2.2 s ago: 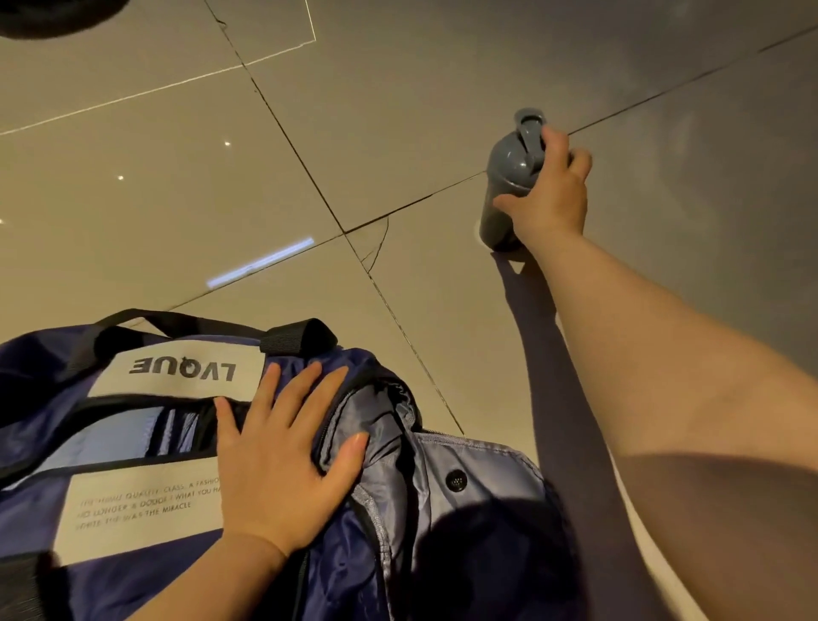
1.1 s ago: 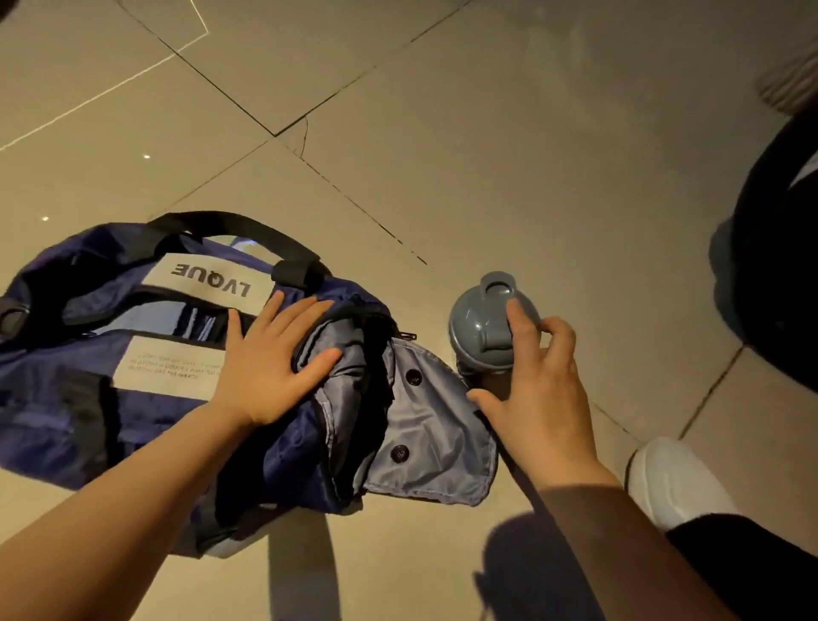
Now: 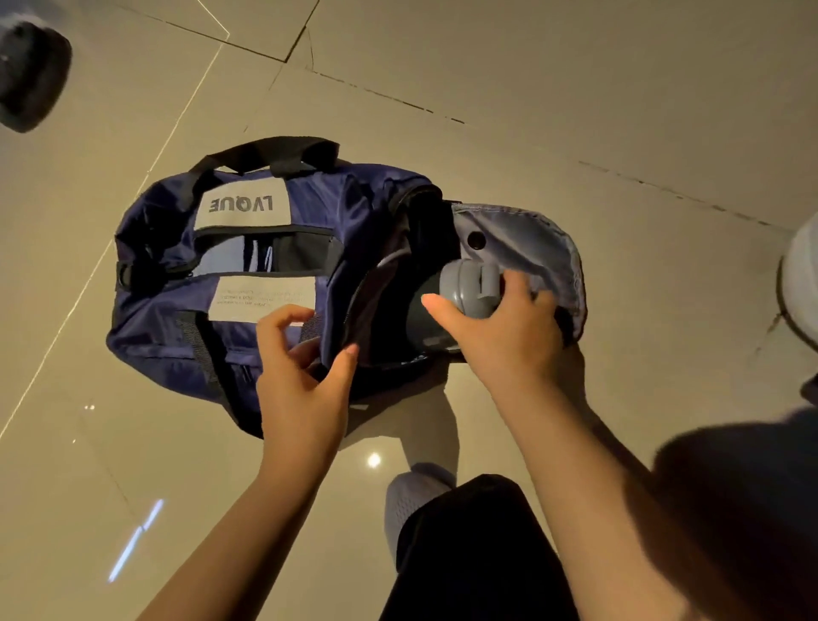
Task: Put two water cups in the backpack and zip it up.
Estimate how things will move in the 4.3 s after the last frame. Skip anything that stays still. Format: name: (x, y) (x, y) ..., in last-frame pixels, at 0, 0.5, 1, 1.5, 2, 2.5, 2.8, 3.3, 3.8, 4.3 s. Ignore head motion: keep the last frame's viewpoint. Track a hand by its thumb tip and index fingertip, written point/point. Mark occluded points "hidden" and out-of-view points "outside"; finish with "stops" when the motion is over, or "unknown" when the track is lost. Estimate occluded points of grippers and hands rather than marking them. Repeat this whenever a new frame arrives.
gray shaker cup: (454, 302) (412, 326) (398, 351) (405, 362) hidden hidden hidden hidden hidden hidden
navy blue duffel bag: (288, 282) (293, 284) (283, 308) (279, 315) (283, 315) (340, 317) (362, 316) (460, 301) (501, 295) (537, 271)
left hand: (355, 345)/(317, 318) (357, 360)/(350, 279) (342, 382)/(316, 297) (330, 389)/(296, 312) (403, 401)/(383, 317) (522, 427)/(549, 354) (362, 358)/(352, 318) (374, 427)/(387, 382) (273, 368)/(239, 329) (194, 387)/(169, 366)
right hand: (426, 298)/(495, 281) (393, 351)/(431, 313) (404, 369)/(414, 366) (399, 394)/(433, 334) (485, 388)/(493, 372) (603, 277)/(593, 260) (521, 274)/(534, 182) (722, 156)/(691, 87) (393, 321)/(373, 275) (226, 367)/(235, 340)

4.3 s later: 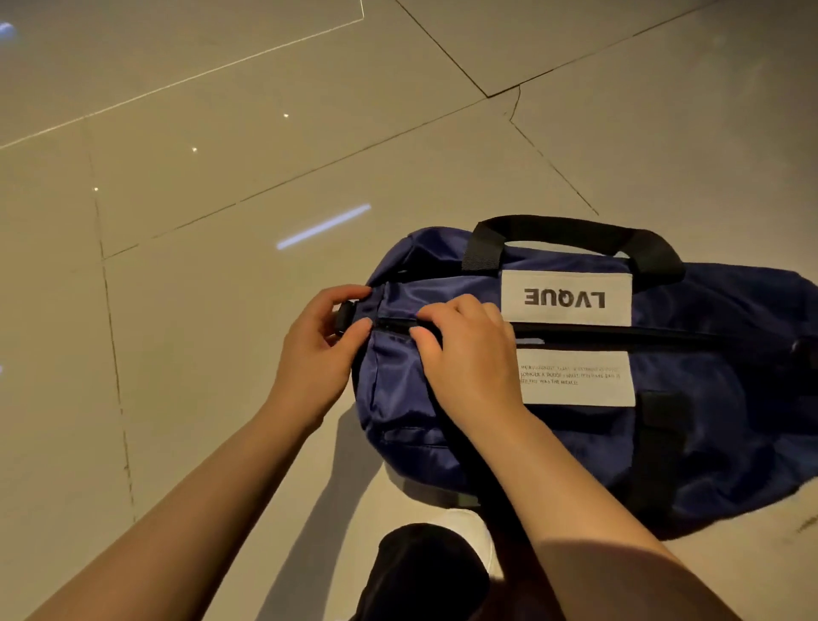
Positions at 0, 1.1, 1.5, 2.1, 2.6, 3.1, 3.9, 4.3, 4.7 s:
navy blue duffel bag: (582, 378) (590, 384) (592, 385) (581, 382) (561, 388) (547, 383) (478, 299) (482, 280) (452, 287)
left hand: (367, 318)/(373, 291) (432, 370)/(433, 331) (405, 355)/(429, 327) (538, 380)/(539, 322) (603, 412)/(592, 353) (594, 423)/(578, 359) (469, 337)/(486, 288) (536, 295)/(550, 269) (605, 338)/(635, 306)
right hand: (413, 320)/(417, 300) (478, 325)/(479, 319) (485, 335)/(485, 326) (570, 326)/(568, 298) (669, 331)/(682, 316) outside (654, 365)/(649, 270) (658, 315)/(649, 286) (663, 394)/(669, 362)

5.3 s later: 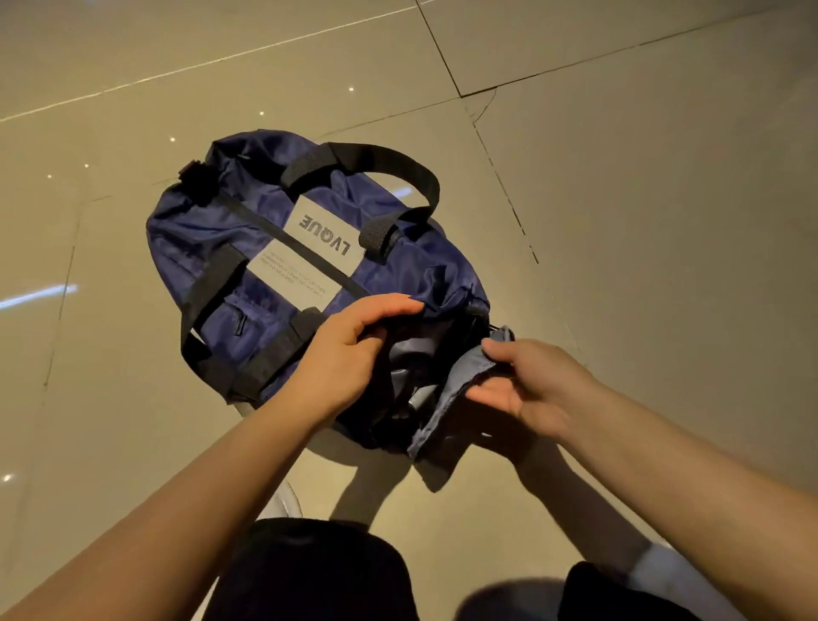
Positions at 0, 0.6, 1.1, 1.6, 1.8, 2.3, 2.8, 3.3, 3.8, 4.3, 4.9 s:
navy blue duffel bag: (320, 288) (317, 285) (280, 285) (293, 291) (291, 291) (292, 296) stops
left hand: (375, 339)/(422, 312) (382, 323)/(405, 300) (230, 280)/(237, 233) (292, 324)/(297, 277) (286, 323)/(291, 273) (340, 363)/(337, 284) (383, 368)/(379, 285) (401, 360)/(387, 268) (425, 366)/(425, 357) (378, 363)/(380, 356) (365, 400)/(368, 390)
right hand: (477, 352)/(472, 348) (480, 320)/(469, 340) (414, 340)/(416, 352) (450, 328)/(454, 366) (451, 325)/(452, 365) (427, 301)/(442, 344) (420, 316)/(439, 362) (433, 309)/(451, 350) (421, 384)/(439, 391) (430, 336)/(441, 335) (428, 394)/(401, 345)

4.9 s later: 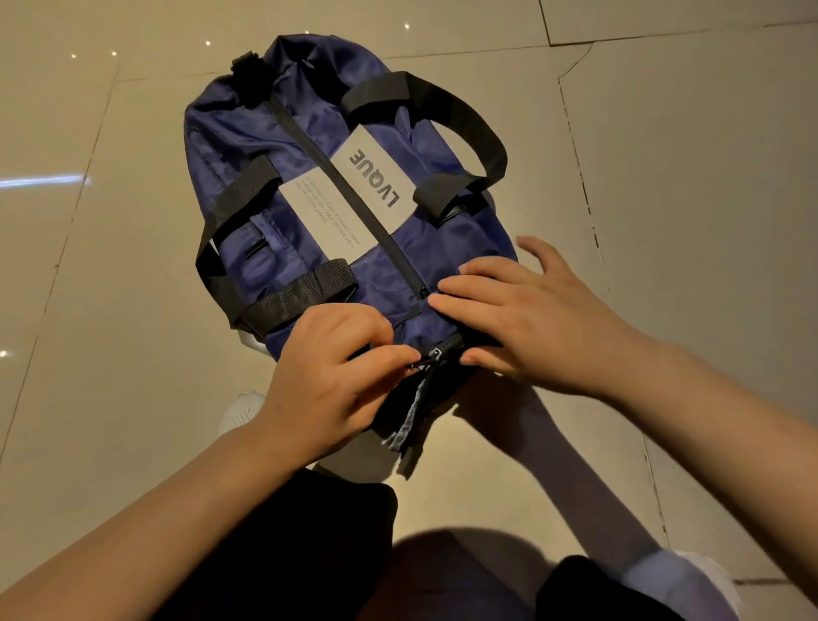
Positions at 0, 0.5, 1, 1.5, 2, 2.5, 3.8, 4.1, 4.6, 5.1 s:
navy blue duffel bag: (351, 224) (351, 229) (338, 220) (349, 221) (358, 198) (354, 214) (436, 228) (449, 232) (457, 266) (452, 276)
left hand: (410, 351)/(412, 342) (417, 372)/(414, 358) (411, 339)/(398, 338) (376, 366)/(363, 374) (362, 343)/(359, 352) (360, 361)/(359, 365) (313, 289)/(320, 272) (249, 241)/(264, 206) (305, 237)/(301, 229) (380, 167)/(363, 113)
right hand: (469, 360)/(449, 302) (463, 337)/(461, 336) (452, 301)/(451, 293) (445, 347)/(426, 338) (462, 233)/(453, 229) (420, 331)/(416, 338) (531, 341)/(563, 324) (545, 330)/(525, 294) (592, 303)/(578, 285) (510, 146)/(524, 104)

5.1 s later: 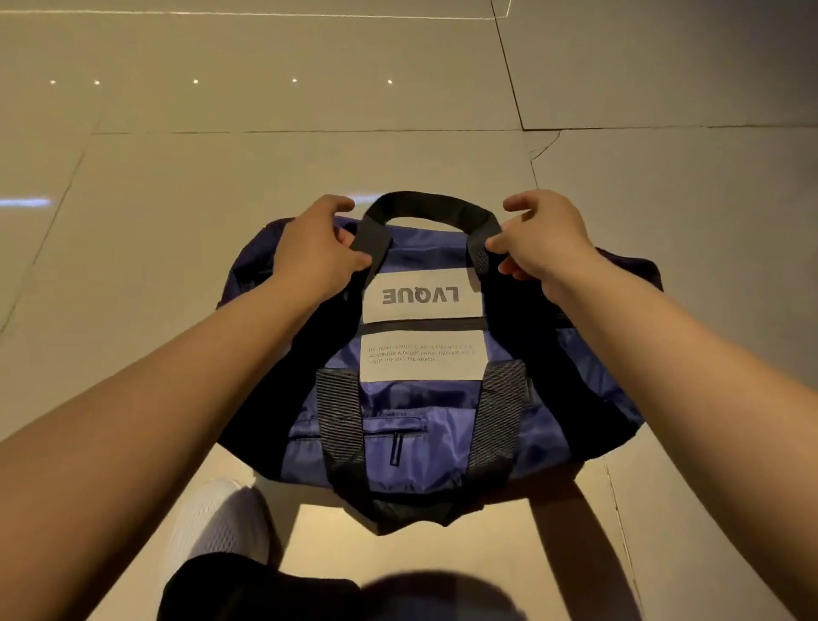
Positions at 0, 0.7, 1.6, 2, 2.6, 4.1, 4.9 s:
navy blue duffel bag: (435, 359) (432, 356) (425, 365) (434, 355) (433, 354) (811, 324) (815, 329)
left hand: (366, 251)/(350, 198) (307, 455)/(359, 399) (321, 351)/(354, 358) (327, 266)/(313, 230) (265, 252)/(239, 209) (749, 419)/(784, 411) (748, 467)/(808, 434)
right hand: (492, 238)/(505, 200) (543, 459)/(488, 408) (544, 348)/(524, 354) (502, 271)/(522, 232) (572, 257)/(574, 247) outside outside

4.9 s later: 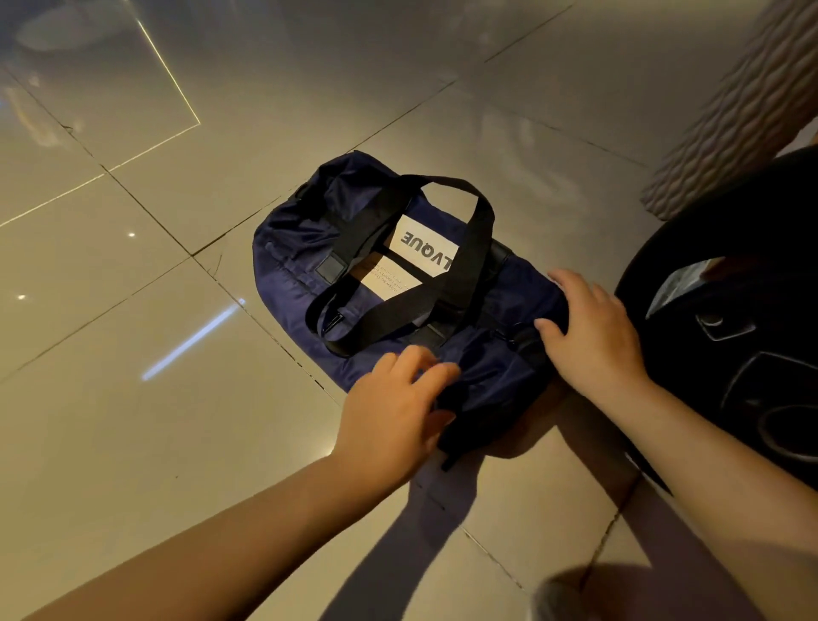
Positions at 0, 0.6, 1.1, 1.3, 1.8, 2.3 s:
navy blue duffel bag: (409, 305) (396, 322) (410, 336) (429, 335) (443, 348) (442, 342)
left hand: (445, 430)/(452, 380) (427, 455)/(434, 444) (437, 413)/(424, 402) (345, 269)/(346, 261) (375, 194)/(381, 188) (364, 201)/(358, 173)
right hand: (539, 319)/(549, 272) (544, 337)/(535, 316) (554, 351)/(550, 326) (541, 312)/(546, 311) (549, 325)/(563, 305) (551, 330)/(575, 307)

